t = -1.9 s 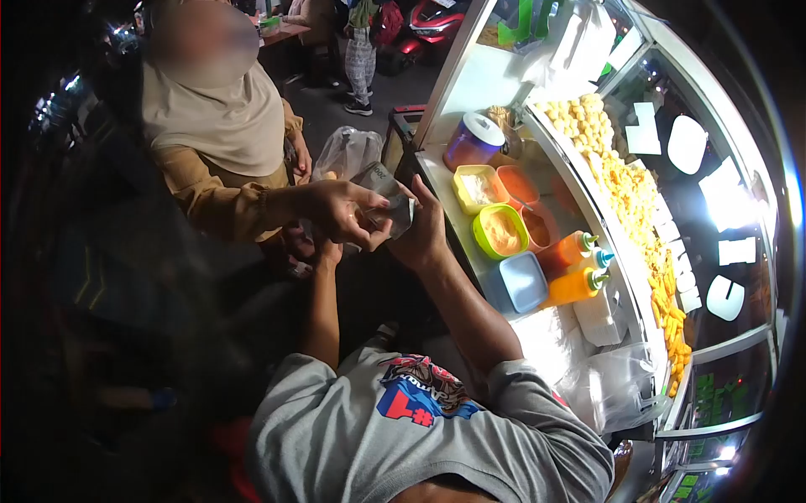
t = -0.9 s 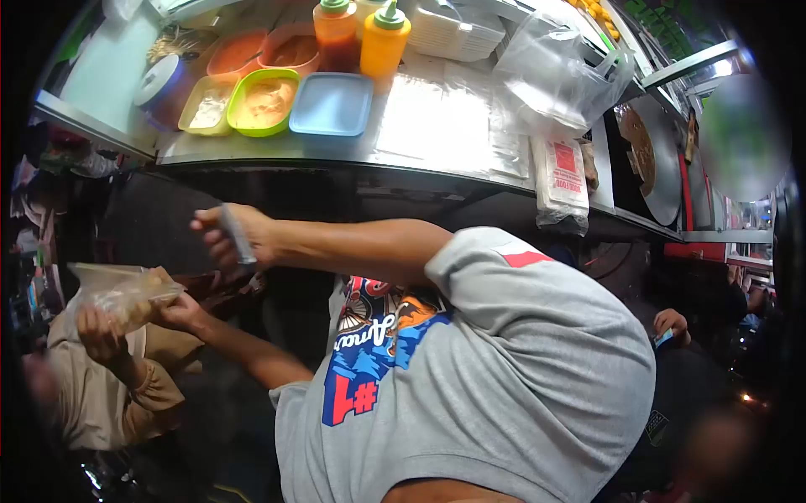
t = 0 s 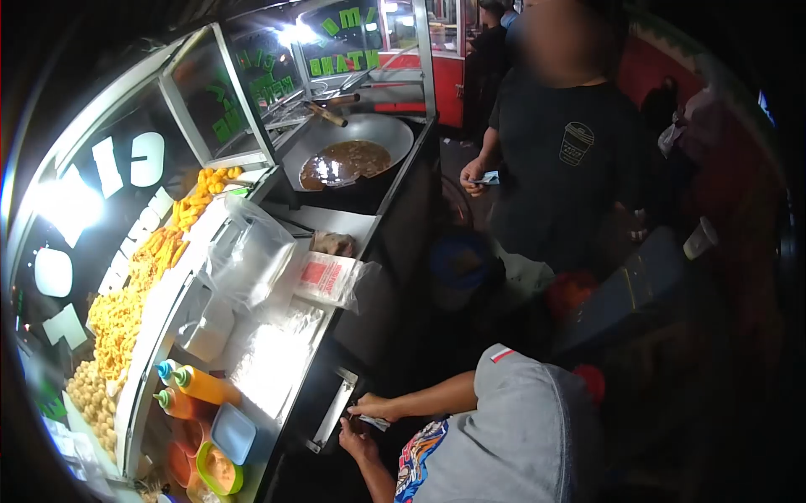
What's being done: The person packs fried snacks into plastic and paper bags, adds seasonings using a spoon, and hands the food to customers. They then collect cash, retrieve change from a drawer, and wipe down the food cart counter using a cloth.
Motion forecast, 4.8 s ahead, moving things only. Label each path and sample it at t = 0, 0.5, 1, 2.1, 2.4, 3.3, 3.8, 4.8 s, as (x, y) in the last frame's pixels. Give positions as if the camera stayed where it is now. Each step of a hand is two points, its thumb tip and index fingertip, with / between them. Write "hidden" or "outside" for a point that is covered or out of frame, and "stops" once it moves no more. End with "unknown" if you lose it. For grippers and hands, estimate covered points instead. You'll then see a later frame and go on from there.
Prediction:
metal cash drawer: (331, 410) (349, 429) (321, 412) hidden hidden hidden hidden hidden
white paper snack bag with red print: hidden hidden hidden hidden hidden (369, 290) (365, 279) (327, 327)
left hand: (339, 418)/(349, 411) (363, 428)/(372, 426) (326, 411)/(335, 408) (344, 284)/(338, 286) (336, 287)/(332, 287) (368, 290)/(361, 286) (352, 282)/(346, 282) (304, 346)/(305, 351)
right hand: (347, 409)/(355, 417) (322, 417)/(324, 413) (324, 396)/(334, 388) (357, 286)/(363, 286) (356, 287)/(357, 285) (373, 288)/(370, 291) (373, 286)/(370, 288) (355, 281)/(360, 290)

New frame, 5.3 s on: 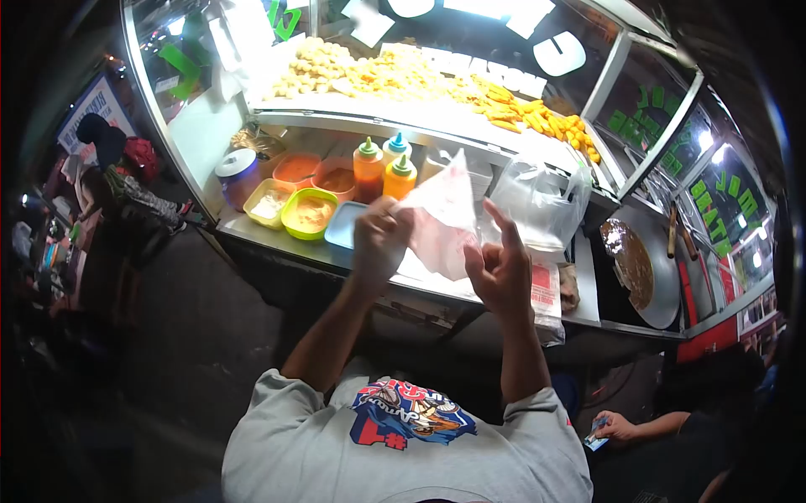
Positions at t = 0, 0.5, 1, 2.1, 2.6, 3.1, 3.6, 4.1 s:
white paper snack bag with red print: (440, 220) (300, 99) (248, 104) (298, 55) (279, 67) (292, 62) (292, 67) (283, 64)
white plastic scoop: hidden hidden (338, 79) (301, 34) (303, 31) (306, 28) hidden hidden
left hand: (410, 218)/(407, 229) (267, 115)/(284, 97) (225, 122)/(231, 112) (297, 58)/(292, 56) (282, 77)/(272, 67) (296, 61)/(290, 57) (299, 73)/(290, 65) (287, 60)/(283, 57)
right hand: (471, 252)/(486, 210) (335, 87)/(330, 80) (357, 82)/(358, 82) (321, 27)/(321, 28) (327, 83)/(328, 83) (323, 20)/(324, 21) (330, 60)/(332, 62) (342, 55)/(345, 55)

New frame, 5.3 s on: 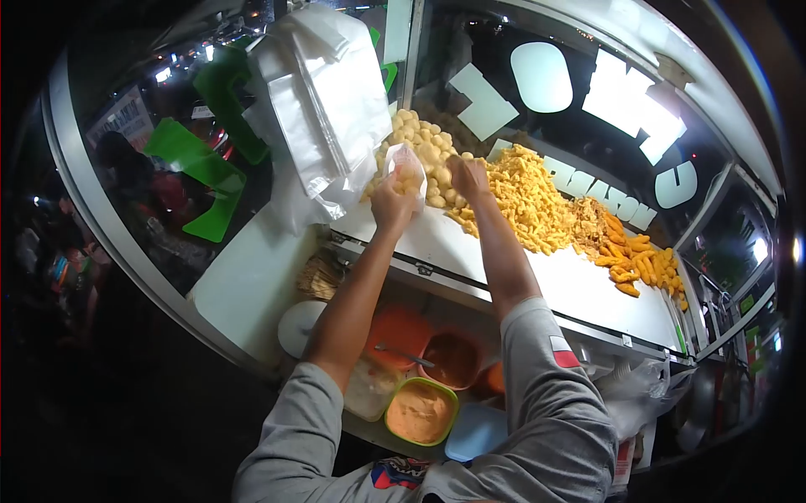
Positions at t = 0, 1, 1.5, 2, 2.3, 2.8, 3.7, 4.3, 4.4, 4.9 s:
white paper snack bag with red print: (404, 176) (409, 164) (392, 180) (403, 165) (401, 174) (411, 168) (422, 177) (403, 177) (415, 174) (449, 168)
white plastic scoop: hidden (433, 130) (435, 125) (436, 120) (436, 122) (437, 123) (440, 141) (447, 179) (442, 139) (456, 223)
left hand: (409, 188)/(399, 172) (415, 167)/(405, 158) (399, 196)/(380, 174) (415, 169)/(399, 155) (405, 190)/(383, 169) (418, 171)/(408, 157) (427, 167)/(421, 156) (407, 193)/(390, 169) (416, 178)/(401, 159) (451, 173)/(439, 139)
right hand: (452, 167)/(452, 168) (446, 130)/(444, 128) (434, 192)/(436, 187) (464, 128)/(463, 124) (441, 200)/(442, 196) (469, 129)/(461, 124) (474, 141)/(472, 141) (459, 183)/(459, 184) (470, 157)/(469, 156) (512, 168)/(504, 175)

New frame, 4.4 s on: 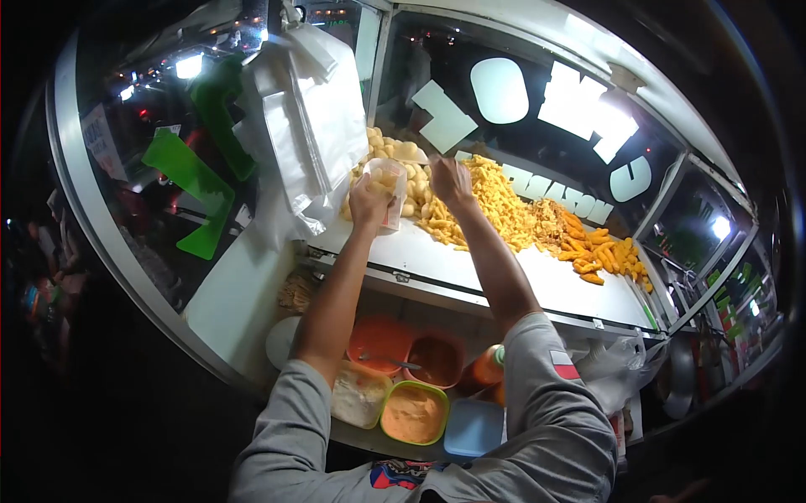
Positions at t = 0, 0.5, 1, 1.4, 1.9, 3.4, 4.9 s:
white paper snack bag with red print: (385, 189) (424, 181) (486, 409) (446, 485) outside (346, 423) (369, 443)
white plastic scoop: (409, 153) (426, 232) (426, 232) (426, 232) hidden hidden hidden
metal seasoning spoon: (389, 362) (389, 362) (389, 362) (389, 362) (389, 362) (406, 355) (410, 427)
left hand: (388, 192)/(371, 175) (426, 185)/(413, 155) (393, 433)/(382, 390) outside/(424, 473) outside/(403, 469) (310, 450)/(318, 409) (329, 464)/(345, 427)
right hand: (437, 169)/(435, 168) (478, 177)/(470, 184) (494, 428)/(459, 406) (511, 499)/(510, 465) outside (432, 358)/(424, 359) (453, 441)/(443, 440)

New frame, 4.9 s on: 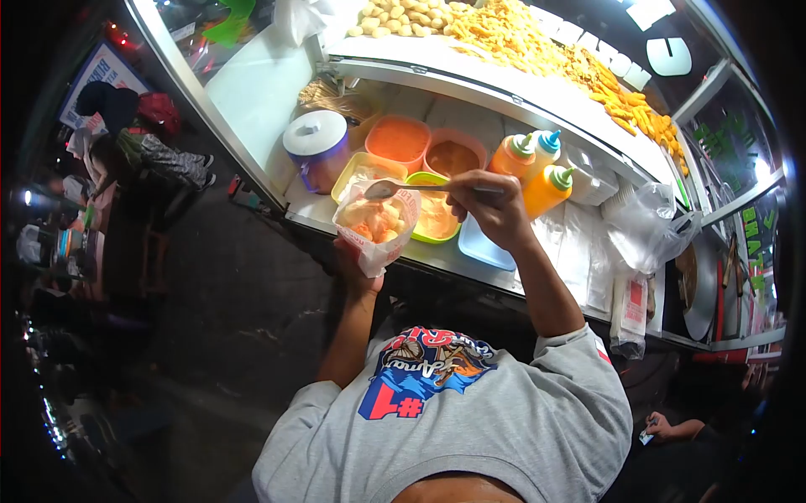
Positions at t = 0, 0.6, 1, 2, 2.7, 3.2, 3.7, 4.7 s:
white paper snack bag with red print: (377, 224) (368, 216) (351, 211) (353, 198) (359, 199) (359, 183) (435, 207) (514, 66)
metal seasoning spoon: (416, 187) (449, 190) (417, 148) (415, 147) (396, 138) hidden hidden hidden
left hand: (331, 242)/(354, 209) (323, 238)/(343, 208) (316, 237)/(335, 205) (310, 225)/(329, 195) (324, 230)/(335, 204) (310, 219)/(333, 173) (373, 226)/(393, 191) (499, 40)/(516, 52)
right hand: (457, 192)/(445, 187) (487, 186)/(477, 186) (427, 147)/(426, 146) (420, 144)/(419, 142) (434, 129)/(425, 136) (404, 189)/(394, 160) (488, 235)/(486, 226) (537, 71)/(534, 70)

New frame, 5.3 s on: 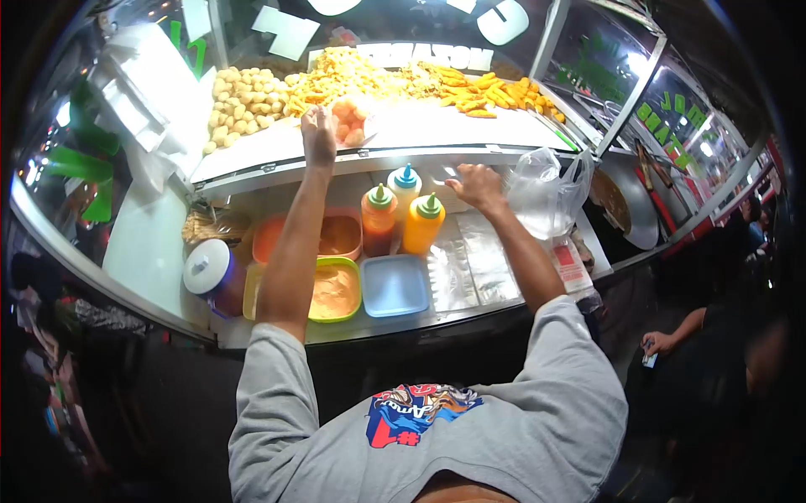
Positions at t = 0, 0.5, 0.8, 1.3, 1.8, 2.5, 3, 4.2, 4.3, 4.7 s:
white paper snack bag with red print: (349, 123) (357, 127) (357, 127) (357, 127) (357, 127) (357, 127) (345, 123) (320, 9) (287, 27) (284, 127)
thin translucent plastic carrier bag: hidden (485, 279) (482, 316) (502, 343) (446, 333) (439, 263) (274, 220) (336, 112) (324, 116) (285, 146)
left hand: (318, 105)/(320, 107) (481, 325)/(494, 301) (488, 336)/(486, 328) (480, 352)/(478, 345) (437, 349)/(411, 327) (417, 304)/(422, 271) (251, 226)/(250, 212) (308, 123)/(307, 106) (295, 125)/(291, 115) (253, 129)/(251, 106)
right hand: (453, 176)/(467, 177) (518, 312)/(520, 312) (532, 355)/(518, 346) (536, 314)/(532, 312) (467, 312)/(478, 249) (445, 347)/(436, 346) (375, 128)/(359, 109) outside outside/(322, 6) (313, 103)/(309, 104)

